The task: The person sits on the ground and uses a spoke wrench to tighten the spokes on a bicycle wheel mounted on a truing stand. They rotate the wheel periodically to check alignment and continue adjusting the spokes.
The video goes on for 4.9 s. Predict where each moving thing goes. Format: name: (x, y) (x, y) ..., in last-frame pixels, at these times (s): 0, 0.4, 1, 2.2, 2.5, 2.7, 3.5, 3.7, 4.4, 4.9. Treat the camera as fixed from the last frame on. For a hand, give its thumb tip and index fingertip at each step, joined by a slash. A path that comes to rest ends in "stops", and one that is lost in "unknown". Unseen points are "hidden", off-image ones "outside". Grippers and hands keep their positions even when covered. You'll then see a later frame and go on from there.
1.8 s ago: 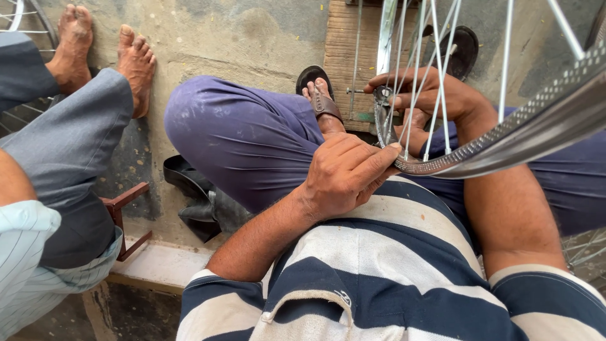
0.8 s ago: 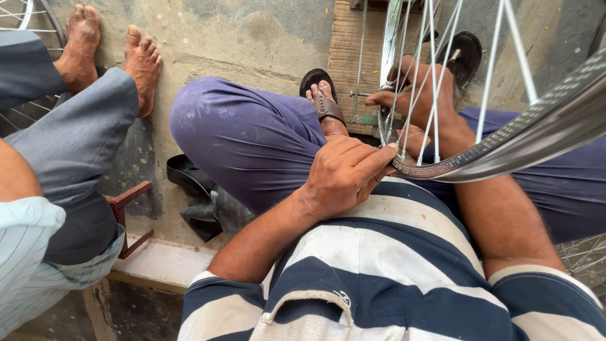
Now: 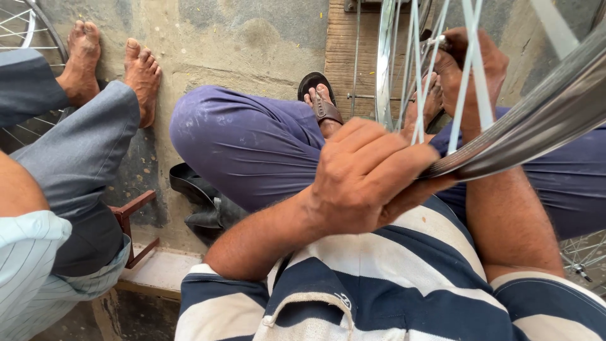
chrome spoked bicycle wheel: (485, 87) (483, 86) (479, 86) (487, 45) (487, 42) (487, 39) (488, 45) (494, 48) (499, 66) (494, 66)
small round metal spoke wrench: (434, 45) (454, 35) (441, 43) (401, 73) (401, 71) (402, 72) hidden hidden (393, 79) (411, 67)
left hand: (437, 198)/(421, 161) (378, 153)/(379, 133) (392, 171)/(387, 151) (417, 41)/outside (415, 41)/(405, 2) (416, 42)/(406, 1) (419, 45)/(411, 5) (419, 48)/(411, 8) (405, 56)/(398, 19) (401, 39)/(403, 21)
right hand: (437, 50)/(445, 46) (452, 39)/(462, 34) (449, 41)/(449, 26) (399, 71)/(399, 57) (401, 69)/(398, 62) (401, 66)/(398, 62) (391, 77)/(395, 59) (389, 70)/(407, 60) (390, 86)/(403, 56) (412, 63)/(407, 52)

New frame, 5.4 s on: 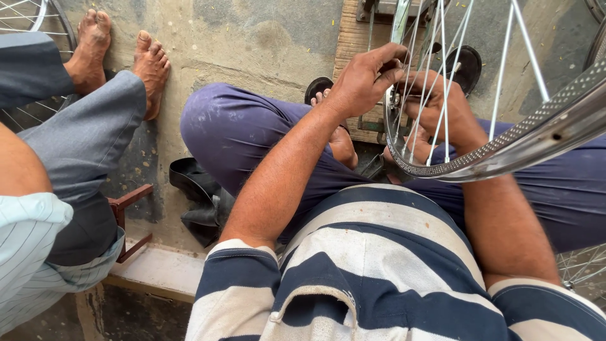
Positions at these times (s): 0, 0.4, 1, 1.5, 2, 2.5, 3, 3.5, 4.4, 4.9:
chrome spoked bicycle wheel: (490, 87) (490, 90) (488, 93) (483, 98) (483, 101) (480, 100) (481, 102) (480, 103) (482, 104) (482, 99)
small round metal spoke wrench: (398, 99) (393, 91) (420, 68) (428, 59) (422, 67) (435, 89) hidden hidden (416, 110) (420, 105)
left hand: (405, 72)/(406, 53) (401, 68)/(405, 48) (448, 200)/(435, 168) (385, 155)/(387, 136) (385, 155)/(387, 136) (391, 160)/(390, 141) (415, 179)/(405, 164) (383, 152)/(385, 136) (391, 166)/(391, 149) (396, 166)/(391, 141)
right hand: (401, 105)/(398, 80) (393, 98)/(396, 75) (422, 69)/(430, 62) (428, 66)/(436, 63) (424, 66)/(433, 67) (443, 85)/(444, 84) (420, 110)/(418, 107) (419, 106)/(417, 102) (422, 89)/(415, 108) (426, 92)/(422, 91)

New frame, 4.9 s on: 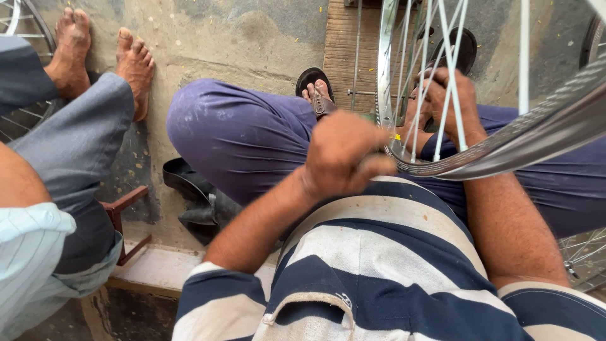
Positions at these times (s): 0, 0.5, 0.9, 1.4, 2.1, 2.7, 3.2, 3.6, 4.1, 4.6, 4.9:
chrome spoked bicycle wheel: (485, 85) (495, 51) (488, 50) (493, 49) (490, 49) (492, 55) (504, 65) (517, 63) (492, 76) stops
small round metal spoke wrench: (419, 92) (407, 88) (398, 85) hidden hidden hidden hidden (425, 53) (423, 52) (423, 49) (397, 73)
left hand: (395, 161)/(389, 134) (433, 55)/(414, 0) (427, 55)/(406, 3) (427, 53)/(407, 2) (429, 65)/(408, 6) (430, 71)/(413, 7) (419, 59)/(396, 10) (457, 181)/(442, 152) (386, 144)/(390, 127) (387, 146)/(391, 132) (386, 140)/(390, 126)
right hand: (425, 78)/(421, 77) (408, 83)/(408, 71) (399, 83)/(402, 70) (389, 80)/(397, 70) (414, 74)/(412, 70) (393, 98)/(414, 77) (394, 93)/(396, 73) (419, 57)/(429, 47) (422, 56)/(433, 48) (420, 56)/(429, 47) (401, 79)/(402, 63)

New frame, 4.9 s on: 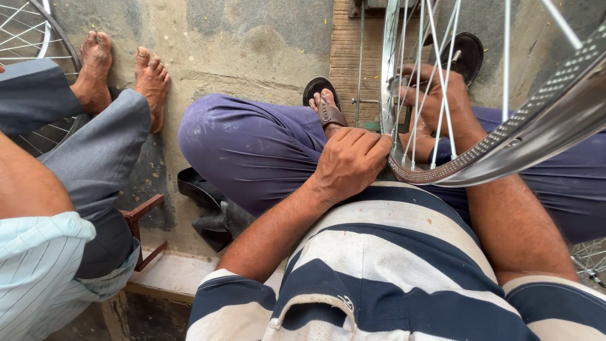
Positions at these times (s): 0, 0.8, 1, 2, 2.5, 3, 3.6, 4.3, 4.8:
small round metal spoke wrench: (396, 84) (392, 88) (391, 92) (394, 78) (394, 84) (393, 91) (388, 89) (387, 88) (431, 62)
left hand: (385, 151)/(387, 138) (387, 154)/(389, 138) (387, 153)/(390, 138) (387, 152)/(389, 136) (394, 163)/(395, 144) (397, 167)/(396, 147) (399, 167)/(397, 147) (395, 164)/(395, 147) (437, 197)/(426, 167)
right hand: (399, 90)/(401, 74) (379, 94)/(398, 73) (392, 106)/(386, 79) (402, 82)/(401, 64) (385, 95)/(405, 79) (375, 104)/(412, 84) (390, 92)/(387, 74) (388, 88)/(386, 67) (431, 58)/(438, 44)

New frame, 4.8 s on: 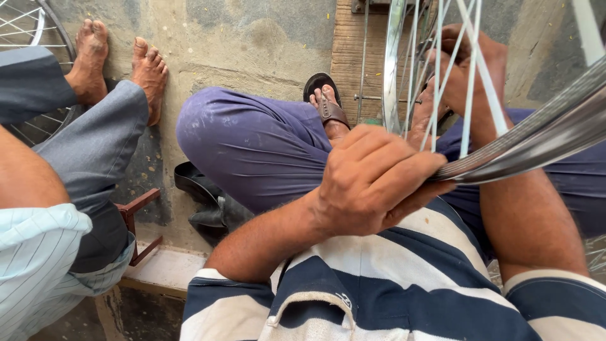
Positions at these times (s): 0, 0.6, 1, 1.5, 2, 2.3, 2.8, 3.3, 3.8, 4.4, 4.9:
small round metal spoke wrench: (431, 57) (432, 49) (425, 59) (395, 85) (390, 89) (390, 89) (390, 90) (417, 44) (429, 44) (425, 40) (422, 41)
left hand: (437, 192)/(427, 163) (383, 140)/(386, 125) (395, 160)/(394, 141) (392, 157)/(392, 137) (391, 156)/(391, 135) (392, 155)/(392, 135) (391, 154)/(390, 136) (436, 202)/(419, 151) (383, 150)/(383, 128) stops
right hand: (431, 53)/(438, 39) (438, 55)/(443, 48) (431, 56)/(435, 51) (400, 89)/(400, 74) (386, 97)/(396, 82) (374, 97)/(394, 74) (382, 103)/(394, 80) (424, 53)/(423, 39) (441, 45)/(439, 36) (436, 38)/(434, 35) (439, 40)/(435, 36)

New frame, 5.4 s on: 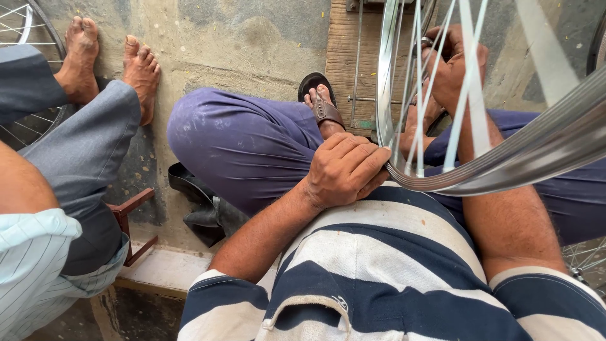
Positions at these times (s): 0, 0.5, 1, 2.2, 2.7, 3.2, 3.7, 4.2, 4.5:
small round metal spoke wrench: (423, 45) (422, 53) (391, 73) (383, 91) (386, 93) (384, 86) (384, 99) (387, 74) (401, 68)
left hand: (392, 169)/(389, 150) (385, 159)/(384, 143) (381, 152)/(382, 136) (384, 159)/(385, 143) (383, 158)/(385, 140) (385, 159)/(385, 141) (389, 167)/(389, 148) (390, 166)/(388, 143) (394, 174)/(390, 150)
right hand: (431, 49)/(431, 39) (423, 54)/(428, 39) (397, 77)/(397, 60) (380, 94)/(385, 80) (386, 87)/(386, 74) (369, 87)/(390, 69) (378, 112)/(372, 91) (393, 80)/(390, 64) (401, 70)/(407, 52)

